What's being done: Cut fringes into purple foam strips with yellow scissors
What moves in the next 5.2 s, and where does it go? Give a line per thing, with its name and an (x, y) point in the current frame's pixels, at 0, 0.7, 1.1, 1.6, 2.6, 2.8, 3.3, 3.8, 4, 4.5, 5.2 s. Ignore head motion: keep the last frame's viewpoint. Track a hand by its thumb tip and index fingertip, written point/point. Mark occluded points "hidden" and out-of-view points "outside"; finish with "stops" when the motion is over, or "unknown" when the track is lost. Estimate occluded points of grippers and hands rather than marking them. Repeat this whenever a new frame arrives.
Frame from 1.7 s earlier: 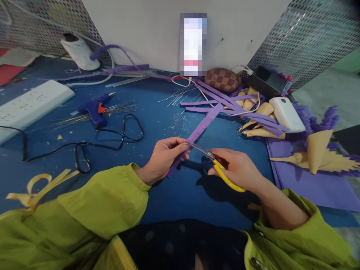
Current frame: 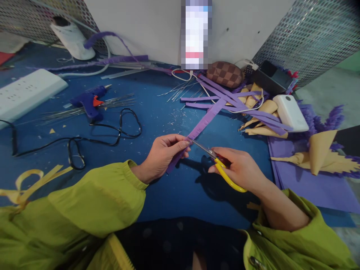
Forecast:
right hand: (208, 169)/(209, 156) (207, 171)/(208, 155) (208, 171)/(209, 155) (207, 171)/(209, 157) (206, 170)/(209, 151) (206, 171)/(209, 151) (206, 171)/(209, 153) (208, 172)/(209, 156) (208, 173)/(209, 157) (208, 172)/(209, 158) (208, 173)/(209, 164)

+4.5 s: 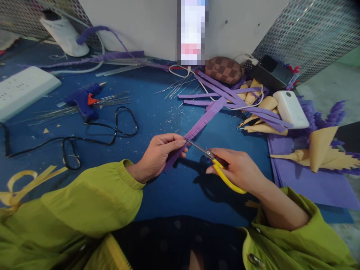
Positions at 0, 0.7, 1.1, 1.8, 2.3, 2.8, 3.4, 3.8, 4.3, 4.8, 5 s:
yellow-handled scissors: (215, 162) (217, 163) (214, 166) (211, 171) (218, 162) stops
purple foam strip: (193, 131) (193, 132) (187, 138) (183, 145) (192, 132) (193, 130) (192, 129) (194, 131) stops
left hand: (188, 142)/(187, 145) (188, 142)/(187, 145) (182, 131)/(187, 137) (189, 139)/(189, 146) (174, 124)/(186, 135) (188, 140)/(186, 143) (188, 141)/(185, 143) (189, 143)/(186, 145) stops
right hand: (206, 171)/(207, 157) (206, 171)/(207, 163) (204, 176)/(206, 164) (203, 180)/(202, 164) (207, 172)/(207, 155) (207, 170)/(208, 161) (206, 171)/(206, 154) (205, 172)/(206, 153) (206, 172)/(207, 158) stops

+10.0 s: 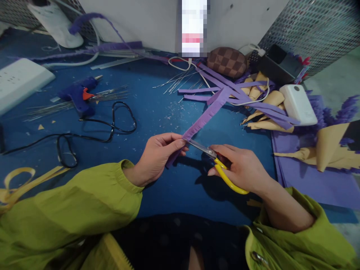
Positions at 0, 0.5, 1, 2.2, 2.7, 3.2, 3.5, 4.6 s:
right hand: (207, 170)/(209, 152) (207, 171)/(209, 155) (208, 171)/(210, 157) (207, 170)/(209, 150) (207, 172)/(208, 154) (208, 172)/(209, 158) (208, 172)/(210, 161) (208, 171)/(209, 154)

